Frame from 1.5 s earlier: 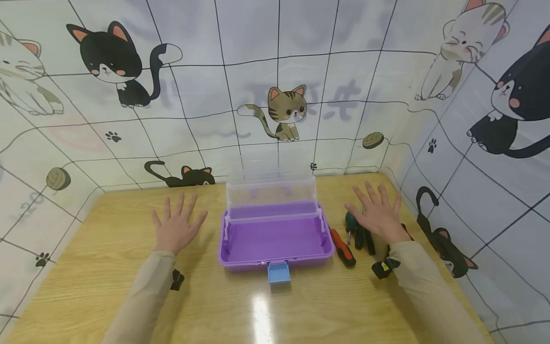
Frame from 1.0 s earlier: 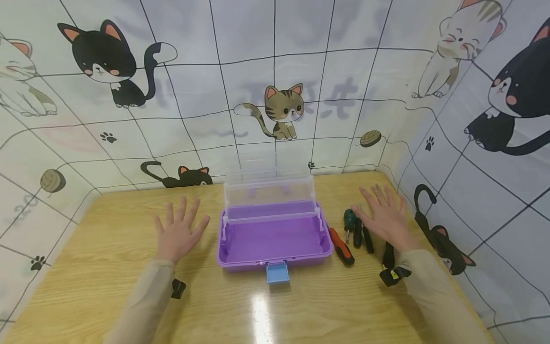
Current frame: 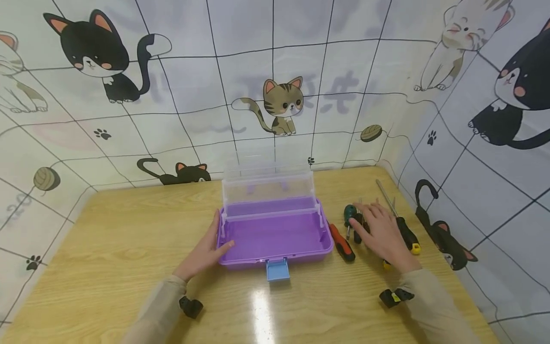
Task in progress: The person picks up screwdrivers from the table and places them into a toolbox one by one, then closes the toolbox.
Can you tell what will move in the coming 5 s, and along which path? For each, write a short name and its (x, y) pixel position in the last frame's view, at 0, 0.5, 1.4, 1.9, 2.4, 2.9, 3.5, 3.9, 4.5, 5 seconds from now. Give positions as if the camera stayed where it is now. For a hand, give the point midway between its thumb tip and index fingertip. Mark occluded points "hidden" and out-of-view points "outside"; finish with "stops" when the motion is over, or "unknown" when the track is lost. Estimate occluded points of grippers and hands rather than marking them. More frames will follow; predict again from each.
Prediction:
red and black screwdriver: (339, 240) (339, 240) (339, 232) (340, 233) (341, 228) (341, 226) (348, 221) (352, 216) (358, 210) (360, 202)
left hand: (229, 225) (238, 231) stops
right hand: (356, 213) (347, 218) (338, 231) (340, 234) (347, 230) (349, 229) (357, 224) (361, 219) (368, 213) (369, 205)

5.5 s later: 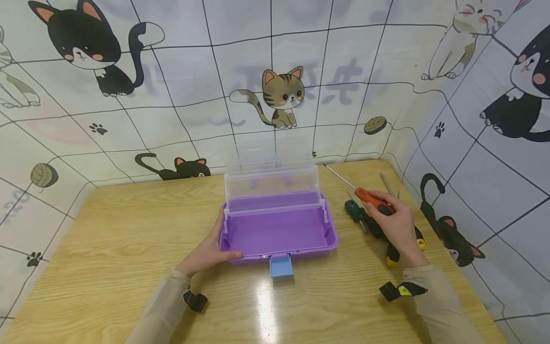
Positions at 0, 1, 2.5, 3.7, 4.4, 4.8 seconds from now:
red and black screwdriver: (362, 194) (350, 195) (324, 207) (305, 215) (293, 224) (287, 230)
right hand: (372, 197) (361, 199) (335, 210) (316, 217) (306, 226) (299, 231)

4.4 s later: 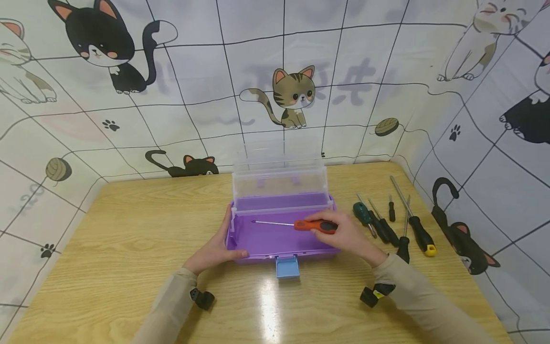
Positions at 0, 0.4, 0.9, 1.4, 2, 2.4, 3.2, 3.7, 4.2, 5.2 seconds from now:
red and black screwdriver: (301, 226) (295, 231) (292, 234) (291, 237) (289, 239) (290, 248) stops
right hand: (314, 228) (307, 233) (304, 235) (301, 240) (300, 242) (303, 235) (313, 234) (328, 235) (345, 228) (384, 221)

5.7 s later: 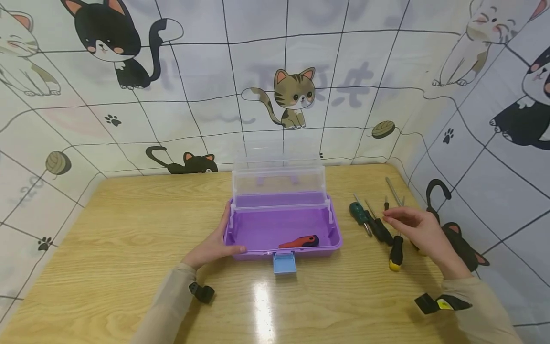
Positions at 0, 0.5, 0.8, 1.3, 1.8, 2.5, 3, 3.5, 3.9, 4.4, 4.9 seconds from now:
long black and yellow screwdriver: (397, 199) (397, 199) (397, 199) (409, 219) (407, 217) (404, 216) (404, 216) (405, 215) (406, 214) (407, 211) (403, 208)
right hand: (390, 217) (399, 216) (406, 217) (413, 217) (415, 219) (417, 224) (417, 229) (424, 224) (424, 223) (425, 220) (422, 217)

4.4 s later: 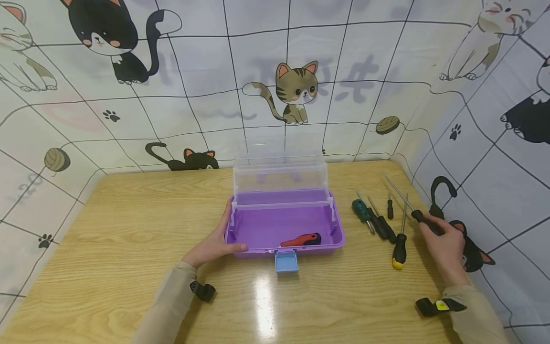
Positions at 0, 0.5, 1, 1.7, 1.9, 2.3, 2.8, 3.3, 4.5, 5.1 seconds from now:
long black and yellow screwdriver: (416, 214) (413, 211) (410, 209) (406, 206) (404, 204) (401, 202) (399, 201) (396, 201) (386, 201) (376, 201)
right hand: (430, 218) (427, 215) (423, 213) (420, 211) (418, 209) (414, 207) (412, 206) (408, 207) (399, 209) (390, 208)

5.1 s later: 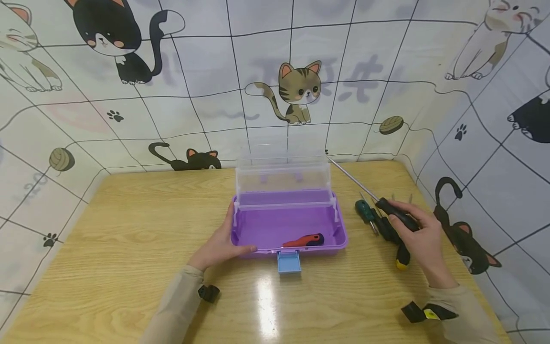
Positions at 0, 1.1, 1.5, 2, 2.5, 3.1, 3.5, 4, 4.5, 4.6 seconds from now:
long black and yellow screwdriver: (381, 203) (361, 208) (350, 208) (344, 211) (335, 216) (327, 220) (322, 221) (317, 229) (311, 233) (309, 233)
right hand: (394, 209) (375, 214) (364, 214) (358, 217) (350, 221) (342, 225) (337, 225) (333, 231) (327, 235) (325, 235)

